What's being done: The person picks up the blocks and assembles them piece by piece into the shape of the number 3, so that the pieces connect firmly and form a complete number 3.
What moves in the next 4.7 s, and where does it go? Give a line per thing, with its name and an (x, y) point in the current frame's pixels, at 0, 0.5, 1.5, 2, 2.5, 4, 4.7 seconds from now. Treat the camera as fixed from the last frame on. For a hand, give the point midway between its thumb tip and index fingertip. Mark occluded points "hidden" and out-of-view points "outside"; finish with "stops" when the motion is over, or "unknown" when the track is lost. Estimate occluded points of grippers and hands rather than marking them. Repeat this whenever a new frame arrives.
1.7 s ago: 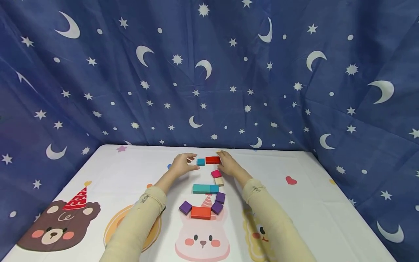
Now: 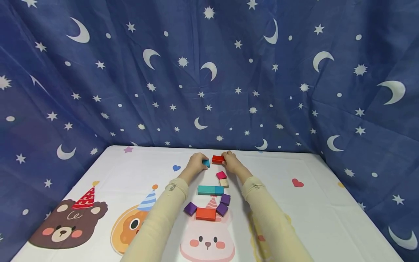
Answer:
small teal-blue square block: (206, 163) (202, 161) (191, 169) (186, 175) (183, 176) (194, 172) (196, 172)
red rectangular block: (219, 159) (218, 154) (212, 161) (208, 168) (207, 171) stops
left hand: (207, 163) (204, 162) (194, 169) (188, 174) (185, 177) (195, 173) (196, 173)
right hand: (221, 160) (220, 156) (214, 162) (211, 169) stops

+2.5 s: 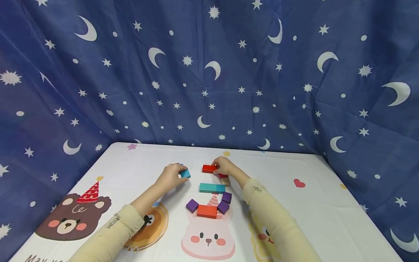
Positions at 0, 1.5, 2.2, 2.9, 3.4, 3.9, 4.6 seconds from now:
small teal-blue square block: (185, 174) (197, 170) stops
left hand: (187, 174) (197, 171) (199, 171) (200, 171) (200, 172) (199, 170) (196, 162)
right hand: (212, 170) (213, 170) (213, 170) (213, 170) (212, 170) (211, 168) (223, 155)

